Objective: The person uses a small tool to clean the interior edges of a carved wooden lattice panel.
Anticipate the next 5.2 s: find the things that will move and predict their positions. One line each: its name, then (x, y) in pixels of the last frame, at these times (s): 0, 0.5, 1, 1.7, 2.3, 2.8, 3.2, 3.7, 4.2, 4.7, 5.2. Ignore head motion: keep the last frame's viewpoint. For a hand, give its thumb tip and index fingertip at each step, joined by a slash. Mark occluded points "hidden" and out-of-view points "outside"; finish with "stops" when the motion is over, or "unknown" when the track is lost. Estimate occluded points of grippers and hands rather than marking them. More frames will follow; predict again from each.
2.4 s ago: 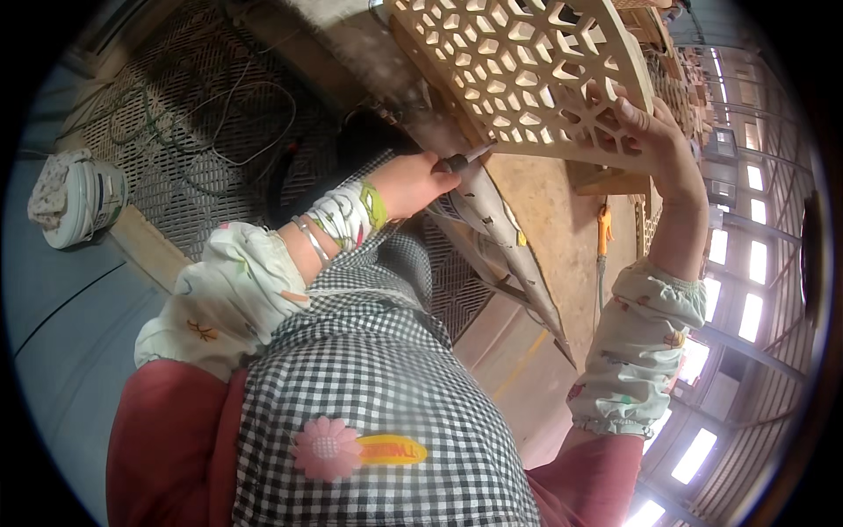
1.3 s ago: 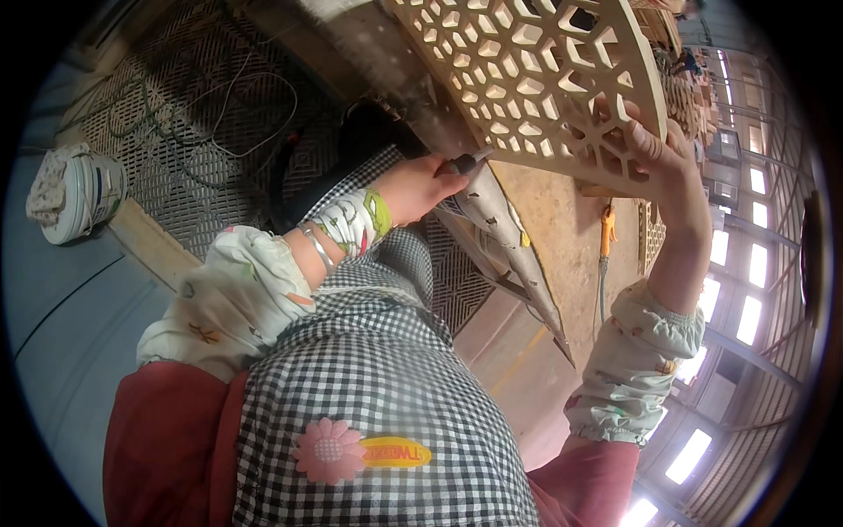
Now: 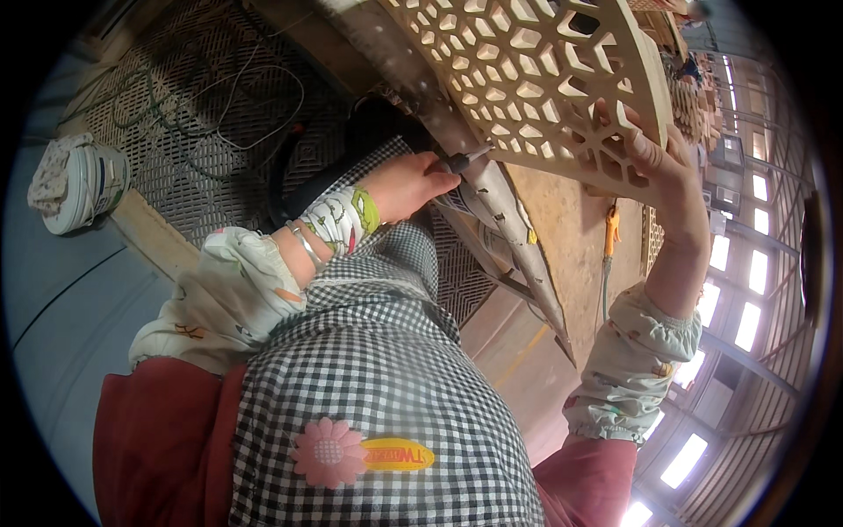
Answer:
carved wooden lattice panel: (543, 79) (540, 82) (545, 84) (549, 93) (558, 104) (564, 110) (569, 117) (564, 103) (547, 85) (546, 86) (539, 74)
red and black power file tool: (445, 166) (445, 171) (445, 168) (414, 187) (413, 179) (416, 180) (413, 184) (417, 181) (426, 179) (424, 182) (433, 175)
left hand: (457, 180)/(444, 180) (458, 185)/(442, 184) (455, 186)/(432, 181) (417, 221)/(405, 169) (413, 201)/(407, 162) (422, 204)/(408, 153) (418, 203)/(412, 170) (420, 202)/(407, 177) (429, 197)/(420, 172) (421, 205)/(412, 179) (433, 194)/(425, 169)
right hand: (623, 129)/(600, 125) (627, 112)/(602, 106) (625, 123)/(604, 136) (621, 117)/(601, 130) (602, 96)/(582, 97) (591, 107)/(589, 139) (609, 104)/(598, 139) (620, 113)/(604, 136) (626, 112)/(616, 134) (625, 110)/(610, 131) (620, 116)/(600, 125)

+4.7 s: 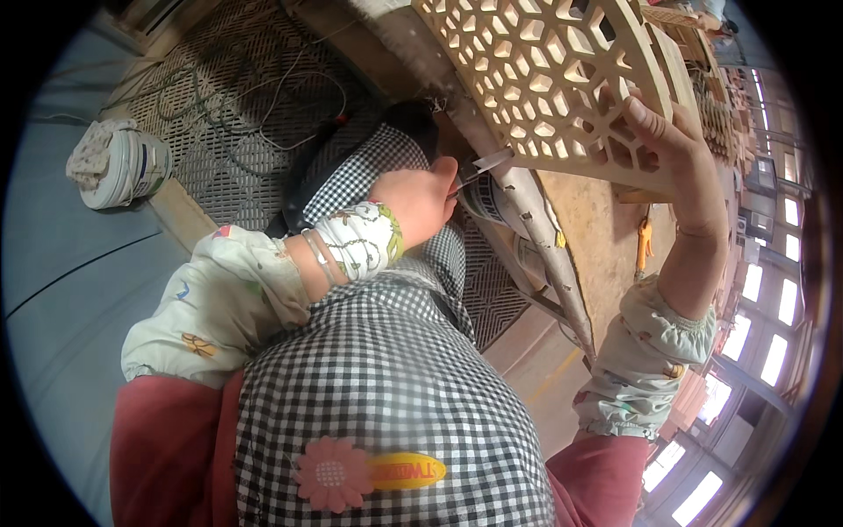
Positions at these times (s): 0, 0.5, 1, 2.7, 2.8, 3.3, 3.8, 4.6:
carved wooden lattice panel: (553, 79) (548, 70) (556, 73) (544, 56) (547, 60) (545, 53) (548, 51) (542, 61)
red and black power file tool: (452, 179) (461, 173) (410, 196) hidden (199, 42) (407, 182) (424, 181) (463, 171)
left hand: (448, 201)/(441, 175) (460, 191)/(454, 168) (388, 221)/(398, 182) unknown
right hand: (624, 94)/(618, 121) (621, 102)/(608, 116) (635, 119)/(619, 107) (644, 110)/(646, 129) (644, 113)/(645, 132) (643, 109)/(646, 132) (641, 107)/(645, 133) (632, 114)/(638, 158)

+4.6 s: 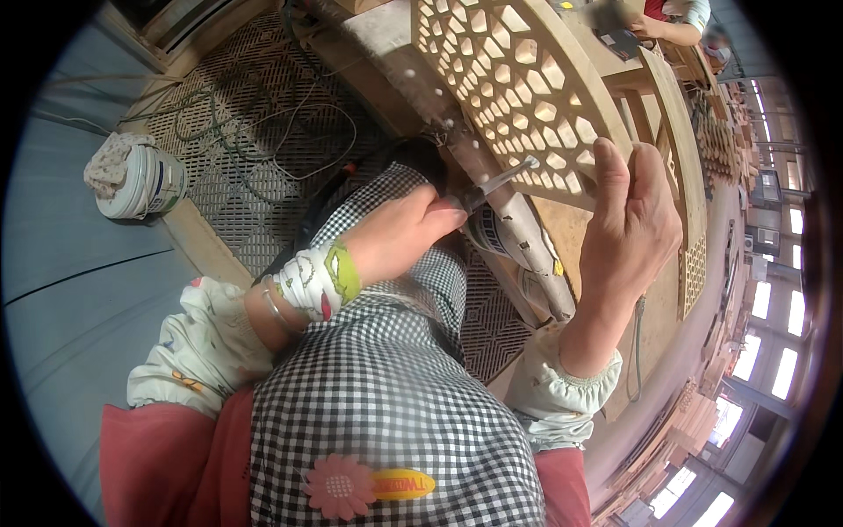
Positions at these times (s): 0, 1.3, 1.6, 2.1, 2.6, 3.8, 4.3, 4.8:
red and black power file tool: (457, 204) (451, 197) (468, 187) (445, 212) (461, 208) (467, 211) (434, 222) (481, 198)
left hand: (450, 215)/(438, 210) (436, 214)/(438, 205) (457, 204)/(453, 197) (447, 218)/(424, 218) (464, 216)/(452, 213) (471, 224)/(456, 214) (433, 227)/(417, 235) (472, 209)/(454, 213)
right hand: (608, 139)/(619, 183) (621, 122)/(637, 181) (622, 121)/(636, 177) (626, 117)/(636, 170) (621, 120)/(633, 176) (625, 137)/(630, 179) (642, 193)/(644, 184) (625, 204)/(630, 199)

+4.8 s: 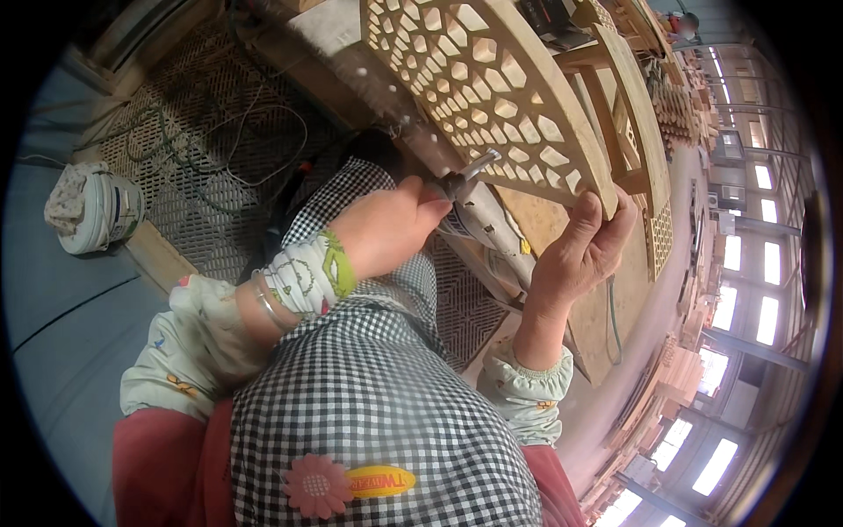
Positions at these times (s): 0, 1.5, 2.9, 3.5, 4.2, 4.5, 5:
carved wooden lattice panel: (490, 99) (473, 103) (482, 66) (627, 111) (572, 136) (565, 138) (564, 140)
red and black power file tool: (443, 191) (460, 234) (307, 202) outside (470, 209) (499, 190) (508, 193)
left hand: (436, 204)/(417, 208) (448, 259)/(423, 251) (304, 213)/(304, 199) unknown
right hand: (591, 189)/(595, 183) (567, 199)/(573, 209) (513, 152)/(524, 144) (673, 187)/(686, 195) (624, 184)/(647, 193) (620, 188)/(643, 191) (614, 187)/(639, 199)

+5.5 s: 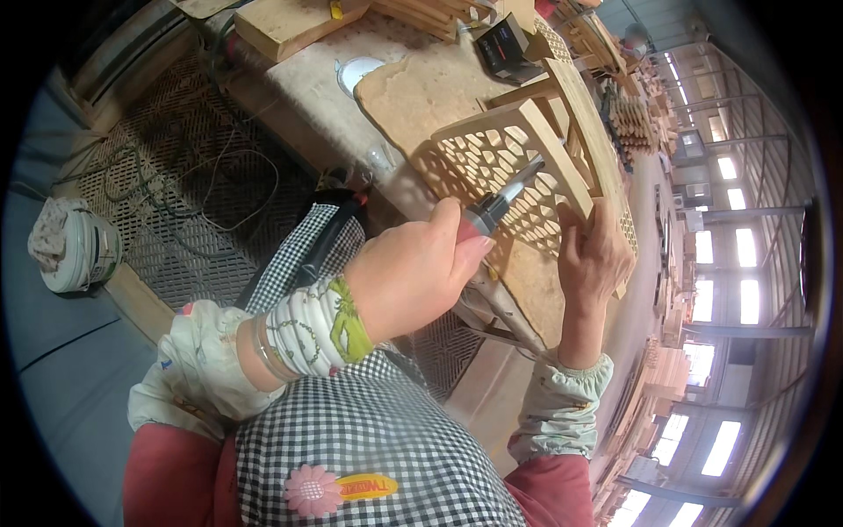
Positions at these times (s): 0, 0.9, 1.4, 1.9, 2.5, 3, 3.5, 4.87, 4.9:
red and black power file tool: (473, 223) (426, 190) (434, 171) (439, 184) (421, 181) (432, 175) (435, 192) (435, 206) (435, 206)
left hand: (472, 250)/(441, 238) (427, 220)/(390, 201) (436, 200)/(400, 181) (443, 215)/(407, 193) (424, 214)/(389, 192) (435, 201)/(395, 186) (436, 209)/(402, 205) (433, 224)/(409, 225) (433, 224)/(409, 226)
right hand: (564, 210)/(588, 219) (552, 193)/(575, 221) (550, 199)/(574, 224) (567, 203)/(584, 230) (572, 190)/(587, 221) (557, 189)/(577, 225) (551, 198)/(574, 229) (560, 206)/(577, 227) (561, 205)/(577, 227)

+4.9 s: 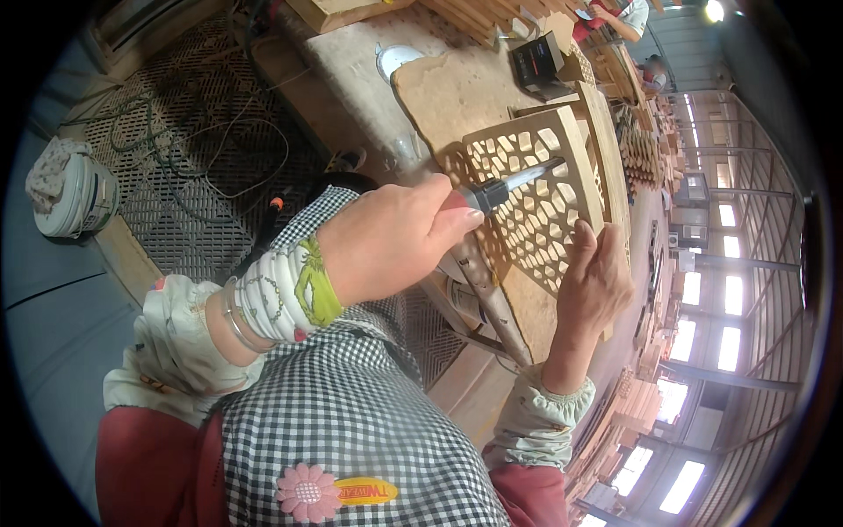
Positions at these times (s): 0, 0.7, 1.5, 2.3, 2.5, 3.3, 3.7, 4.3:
red and black power file tool: (468, 202) (466, 210) (456, 230) (475, 234) (484, 228) (470, 217) (468, 212) (444, 195)
left hand: (464, 219)/(437, 217) (464, 221)/(439, 225) (452, 252)/(422, 234) (469, 261)/(441, 232) (472, 258)/(447, 231) (466, 242)/(439, 217) (466, 238)/(440, 212) (442, 212)/(412, 205)
right hand: (580, 222)/(591, 245) (587, 223)/(593, 244) (586, 213)/(595, 241) (572, 219)/(586, 248) (574, 219)/(586, 248) (593, 227)/(597, 248) (592, 233)/(598, 254) (598, 230)/(602, 255)

